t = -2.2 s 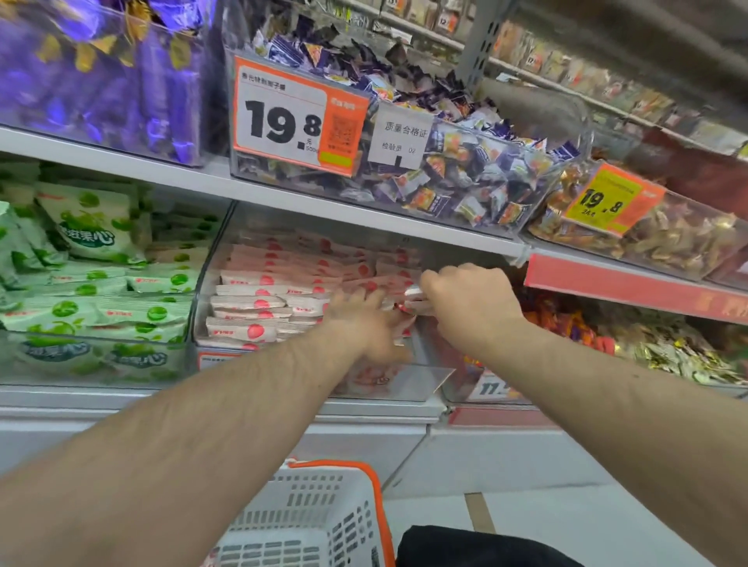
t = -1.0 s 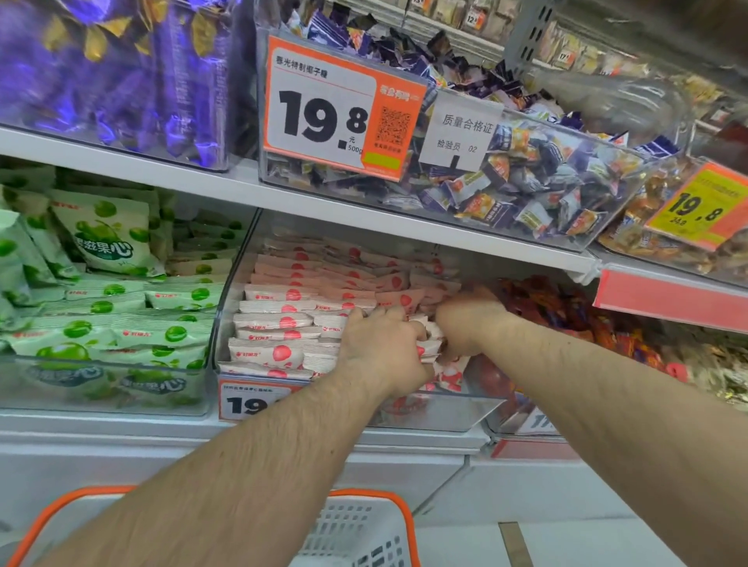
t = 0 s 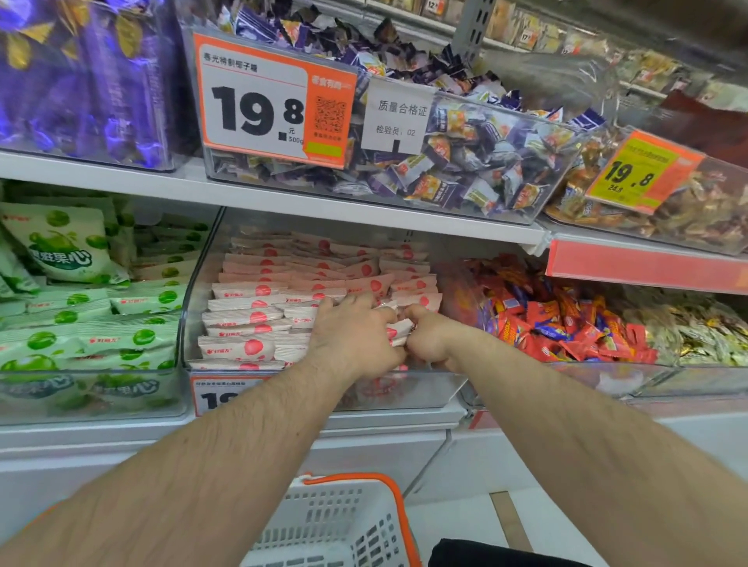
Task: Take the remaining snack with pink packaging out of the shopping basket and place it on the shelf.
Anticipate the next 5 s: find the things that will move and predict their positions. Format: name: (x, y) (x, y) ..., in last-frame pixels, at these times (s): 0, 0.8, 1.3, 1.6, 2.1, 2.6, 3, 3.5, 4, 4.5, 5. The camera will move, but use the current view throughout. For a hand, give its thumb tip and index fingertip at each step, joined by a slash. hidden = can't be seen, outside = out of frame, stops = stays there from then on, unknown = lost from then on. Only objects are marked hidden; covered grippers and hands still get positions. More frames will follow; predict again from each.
pink snack packets: (415, 310) (413, 329) hidden hidden hidden hidden hidden hidden hidden hidden hidden
pink snack packets: hidden hidden outside outside outside (227, 556) (269, 537) (413, 428) (452, 321) (422, 326) (425, 339)
left hand: (410, 343)/(398, 309) (307, 488)/(304, 444) outside outside/(148, 564) outside (223, 508)/(240, 529) (261, 542)/(274, 499) (419, 486)/(419, 416) (444, 363)/(434, 339) (401, 336)/(404, 343) (401, 337)/(406, 343)
right hand: (410, 348)/(395, 325) (312, 444)/(318, 452) outside outside outside (223, 563)/(239, 564) outside/(261, 418) (394, 477)/(402, 408) (473, 318)/(480, 294) (426, 335)/(423, 309) (414, 363)/(423, 326)

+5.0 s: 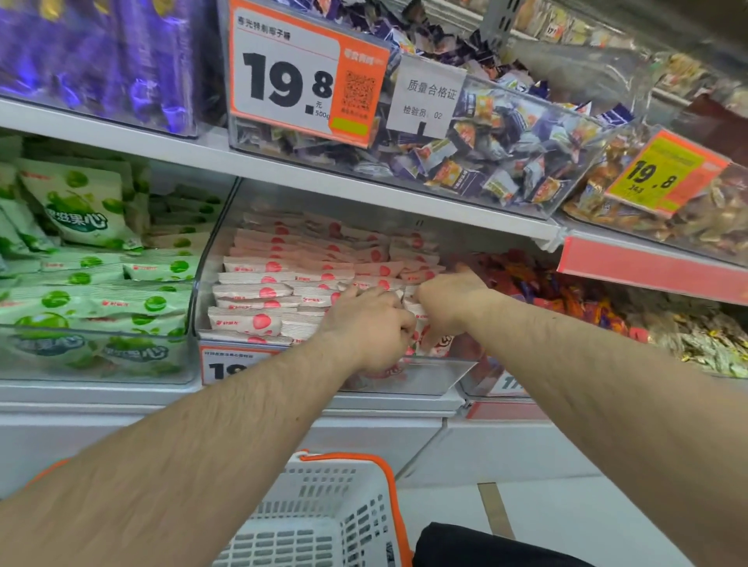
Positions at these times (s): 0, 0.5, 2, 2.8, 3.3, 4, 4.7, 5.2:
pink snack packets: hidden hidden outside outside outside (231, 512) (272, 473) (310, 421)
left hand: (408, 324)/(411, 329) (409, 326)/(418, 331) outside outside outside/(147, 549) (203, 492)/(222, 502) (246, 485)/(271, 444) (313, 505)/(303, 401)
right hand: (417, 350)/(429, 315) (433, 311)/(435, 295) outside outside outside (256, 531)/(249, 481) (244, 550)/(268, 416) (295, 456)/(303, 431)

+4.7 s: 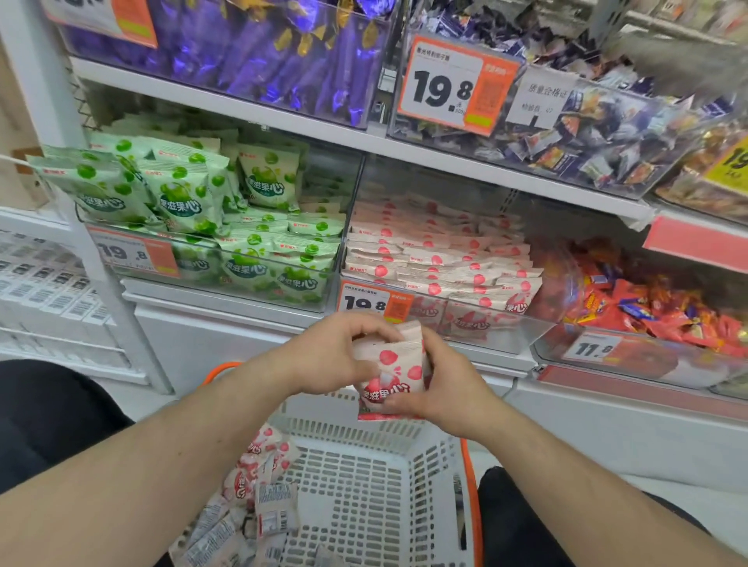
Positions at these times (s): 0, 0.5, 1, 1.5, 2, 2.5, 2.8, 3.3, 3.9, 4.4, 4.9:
pink snack packets: (392, 372) (422, 339) (508, 344) (580, 295) (519, 286) (520, 303) (510, 313) (523, 316) stops
pink snack packets: hidden hidden hidden hidden hidden hidden hidden (350, 565) outside (402, 472) (398, 398)
left hand: (379, 371)/(402, 342) (430, 384)/(416, 326) (508, 387)/(505, 310) (513, 306)/(514, 282) (491, 288)/(487, 290) (487, 289)/(482, 293) (489, 288)/(484, 291) (339, 455)/(345, 449) outside (320, 468)/(337, 459) (366, 400)/(370, 392)
right hand: (379, 409)/(392, 331) (418, 353)/(425, 336) (487, 349)/(501, 306) (580, 309)/(615, 292) (518, 292)/(512, 274) (519, 309)/(525, 295) (515, 302)/(516, 303) (362, 462)/(368, 459) outside (415, 452)/(426, 459) (407, 399)/(405, 396)

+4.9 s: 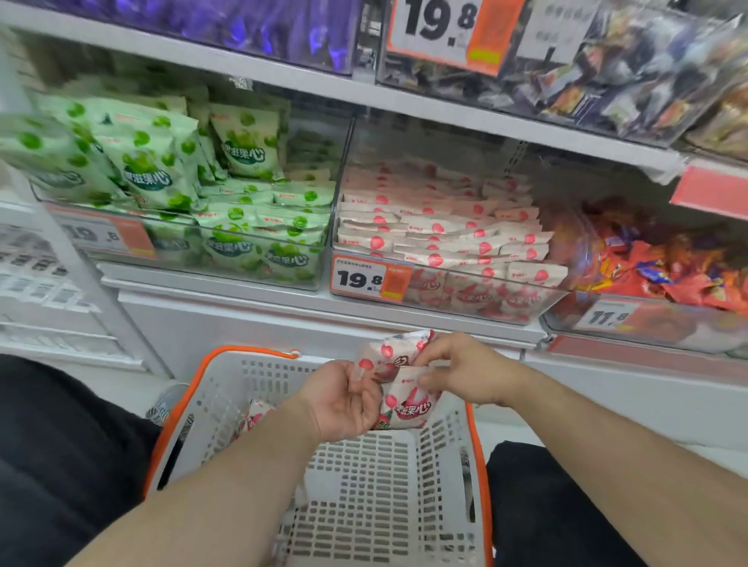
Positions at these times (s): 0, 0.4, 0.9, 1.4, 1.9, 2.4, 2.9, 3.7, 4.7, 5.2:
pink snack packets: (400, 380) (405, 346) (397, 316) (400, 297) (374, 267) (414, 180) (380, 158) (371, 160) stops
pink snack packets: hidden hidden hidden hidden hidden hidden hidden hidden (263, 388) (263, 404)
left hand: (367, 380)/(370, 372) (370, 308)/(389, 332) (373, 269)/(372, 281) (422, 294)/(408, 268) (382, 278)/(377, 238) (360, 177)/(339, 154) (343, 190)/(341, 164) (344, 192)/(341, 166) (359, 200)/(361, 171) (258, 407)/(272, 381)
right hand: (410, 379)/(408, 376) (425, 341)/(420, 345) (418, 305)/(411, 313) (398, 255)/(398, 264) (374, 284)/(379, 272) (409, 203)/(414, 187) (379, 165)/(394, 147) (366, 152)/(376, 172) (372, 187)/(371, 187) (263, 441)/(265, 438)

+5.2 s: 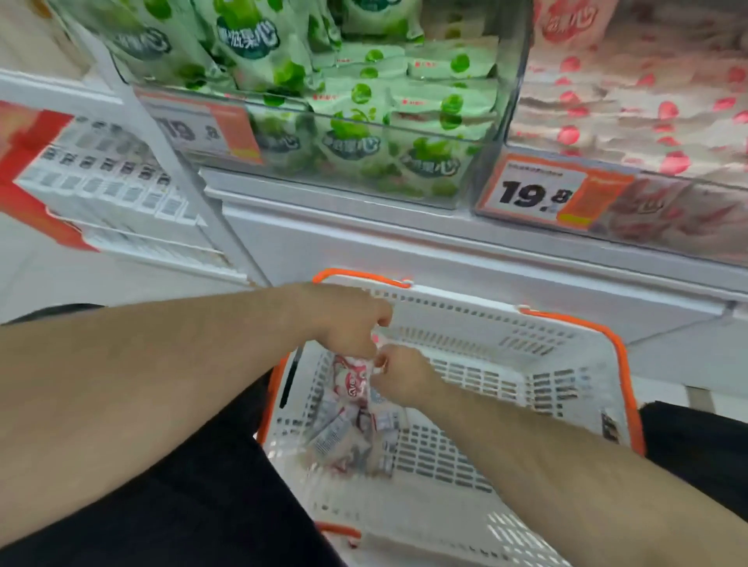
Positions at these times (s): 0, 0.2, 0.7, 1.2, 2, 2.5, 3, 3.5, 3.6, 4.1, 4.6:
pink snack packets: (388, 346) (382, 347) (363, 362) (391, 351) (508, 254) (591, 108) outside outside outside (580, 17) outside
left hand: (380, 347)/(389, 316) (371, 343)/(377, 328) (370, 333)/(358, 336) (371, 321)/(362, 314) (514, 180)/(529, 248) (586, 171)/(589, 110) (599, 36)/(546, 14) (527, 113)/(520, 58) (528, 112)/(520, 56) (526, 115)/(518, 64) (475, 225)/(485, 212)

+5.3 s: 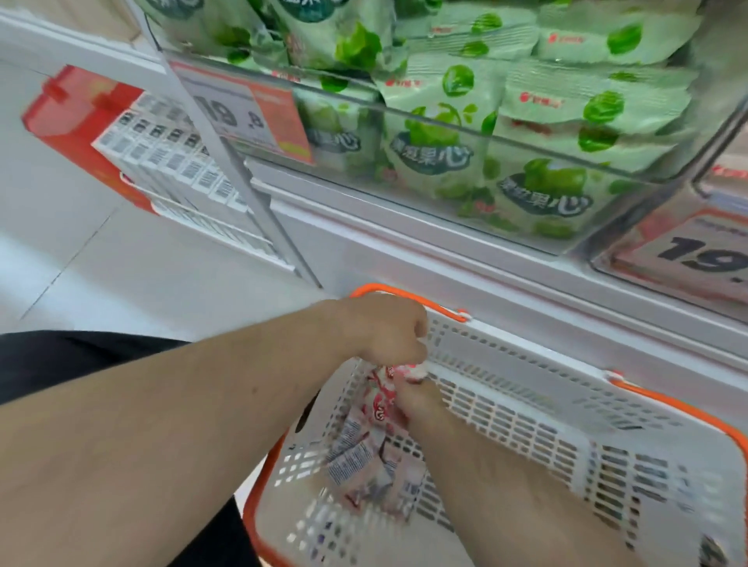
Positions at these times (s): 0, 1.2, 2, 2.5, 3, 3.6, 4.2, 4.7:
pink snack packets: (389, 392) (684, 290) outside outside outside outside outside outside
left hand: (421, 345)/(419, 332) (682, 263)/(627, 218) outside unknown
right hand: (396, 370)/(394, 384) (671, 428)/(704, 426) outside unknown

